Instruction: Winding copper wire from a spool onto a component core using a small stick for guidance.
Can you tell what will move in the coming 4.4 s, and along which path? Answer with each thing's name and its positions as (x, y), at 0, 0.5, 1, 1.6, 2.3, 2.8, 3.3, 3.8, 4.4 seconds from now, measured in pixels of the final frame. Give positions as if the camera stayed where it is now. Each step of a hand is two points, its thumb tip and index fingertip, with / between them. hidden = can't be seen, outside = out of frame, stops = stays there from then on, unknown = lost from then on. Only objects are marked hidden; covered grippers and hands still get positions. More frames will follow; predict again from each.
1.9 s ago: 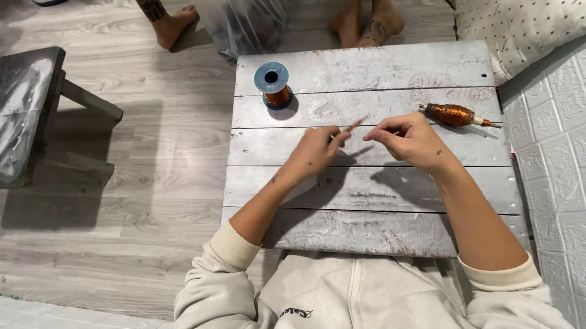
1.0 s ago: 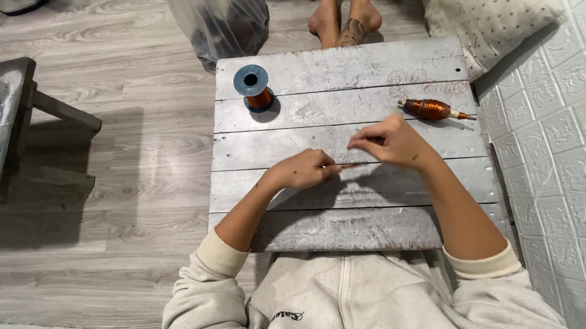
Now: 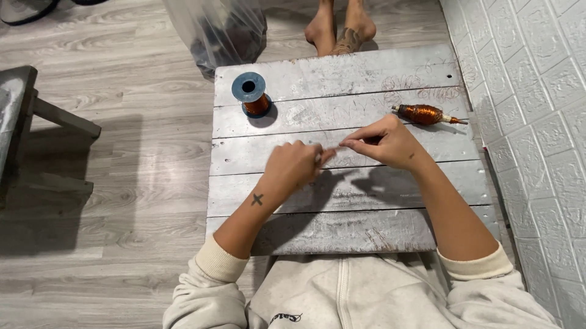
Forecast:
thin stick wound with copper wire: (331, 151) (319, 121) (324, 148) (335, 177) (331, 176) (323, 164) (311, 159) (318, 158) (313, 122)
left hand: (329, 157)/(314, 158) (316, 129)/(311, 143) (319, 150)/(309, 164) (324, 178)/(314, 195) (326, 179)/(300, 192) (318, 169)/(306, 174) (305, 162)/(305, 174) (314, 159)/(311, 165) (311, 131)/(302, 126)
right hand: (349, 143)/(343, 143) (340, 142)/(326, 137) (335, 152)/(332, 152) (335, 156)/(336, 157) (330, 161)/(328, 162) (336, 155)/(337, 155) (321, 158)/(325, 168) (327, 156)/(330, 156) (328, 151)/(318, 146)

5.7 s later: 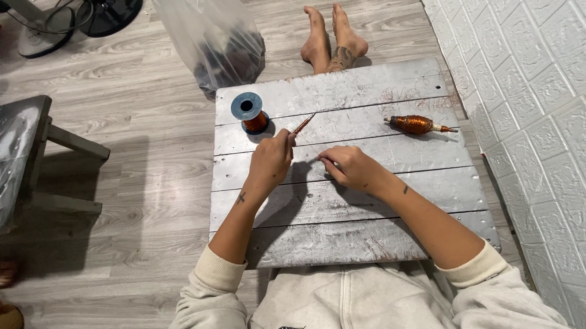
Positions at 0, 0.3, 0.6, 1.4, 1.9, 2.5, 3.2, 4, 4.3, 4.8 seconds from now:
thin stick wound with copper wire: (300, 127) (300, 127) (300, 129) (324, 179) (317, 142) (333, 189) (310, 143) (214, 99) (238, 101) (320, 143)
left hand: (292, 134)/(291, 149) (292, 135)/(290, 146) (301, 134)/(294, 152) (314, 179)/(304, 190) (315, 146)/(301, 170) (324, 193)/(306, 206) (305, 150)/(303, 165) (215, 106)/(227, 128) (240, 106)/(249, 131) (320, 148)/(310, 166)
right hand: (323, 160)/(320, 160) (322, 160)/(321, 157) (324, 162)/(321, 160) (326, 163)/(326, 163) (324, 170)/(324, 170) (325, 167)/(318, 168) (322, 169)/(314, 166) (327, 157)/(317, 159) (323, 157)/(316, 130) (317, 166)/(312, 174)

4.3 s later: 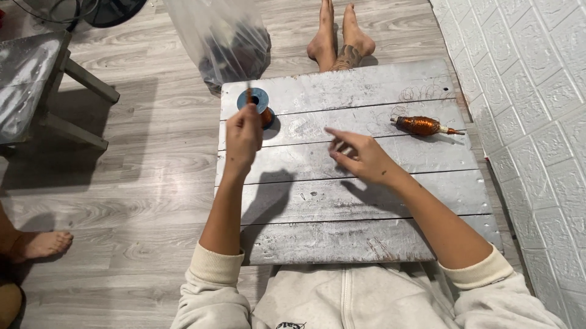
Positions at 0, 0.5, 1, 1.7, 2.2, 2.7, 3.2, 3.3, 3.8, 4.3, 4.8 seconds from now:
thin stick wound with copper wire: (249, 97) (330, 143) (331, 149) (347, 194) (329, 147) (333, 147) (328, 180) (323, 167) (320, 135) (336, 189) (319, 138)
left hand: (251, 103)/(259, 128) (329, 147)/(318, 165) (329, 153)/(322, 164) (341, 199)/(326, 204) (324, 151)/(324, 167) (332, 152)/(325, 175) (322, 182)/(318, 192) (321, 172)/(319, 179) (315, 145)/(314, 143) (327, 191)/(320, 198) (314, 147)/(314, 164)
right hand: (331, 157)/(325, 130) (325, 166)/(320, 173) (334, 171)/(326, 173) (337, 176)/(332, 174) (339, 159)/(333, 148) (332, 165)/(326, 172) (333, 182)/(330, 180) (331, 175)/(326, 172) (329, 159)/(321, 156) (336, 171)/(332, 174) (336, 153)/(327, 152)

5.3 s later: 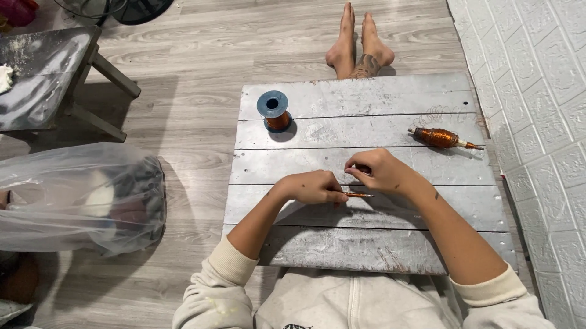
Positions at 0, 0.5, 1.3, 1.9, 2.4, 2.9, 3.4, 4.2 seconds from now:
thin stick wound with copper wire: (353, 195) (332, 139) (332, 141) (339, 184) (321, 133) (348, 202) (334, 145) (348, 156)
left hand: (344, 198)/(332, 208) (327, 147)/(325, 166) (326, 150)/(325, 166) (334, 188)/(327, 198) (316, 141)/(318, 158) (340, 202)/(336, 209) (326, 153)/(330, 169) (344, 164)/(344, 178)
right hand: (349, 169)/(348, 169) (345, 160)/(343, 162) (350, 160)/(346, 168) (342, 180)/(342, 177) (343, 159)/(341, 156) (348, 172)/(343, 175) (344, 167)/(342, 168) (355, 172)/(358, 171)

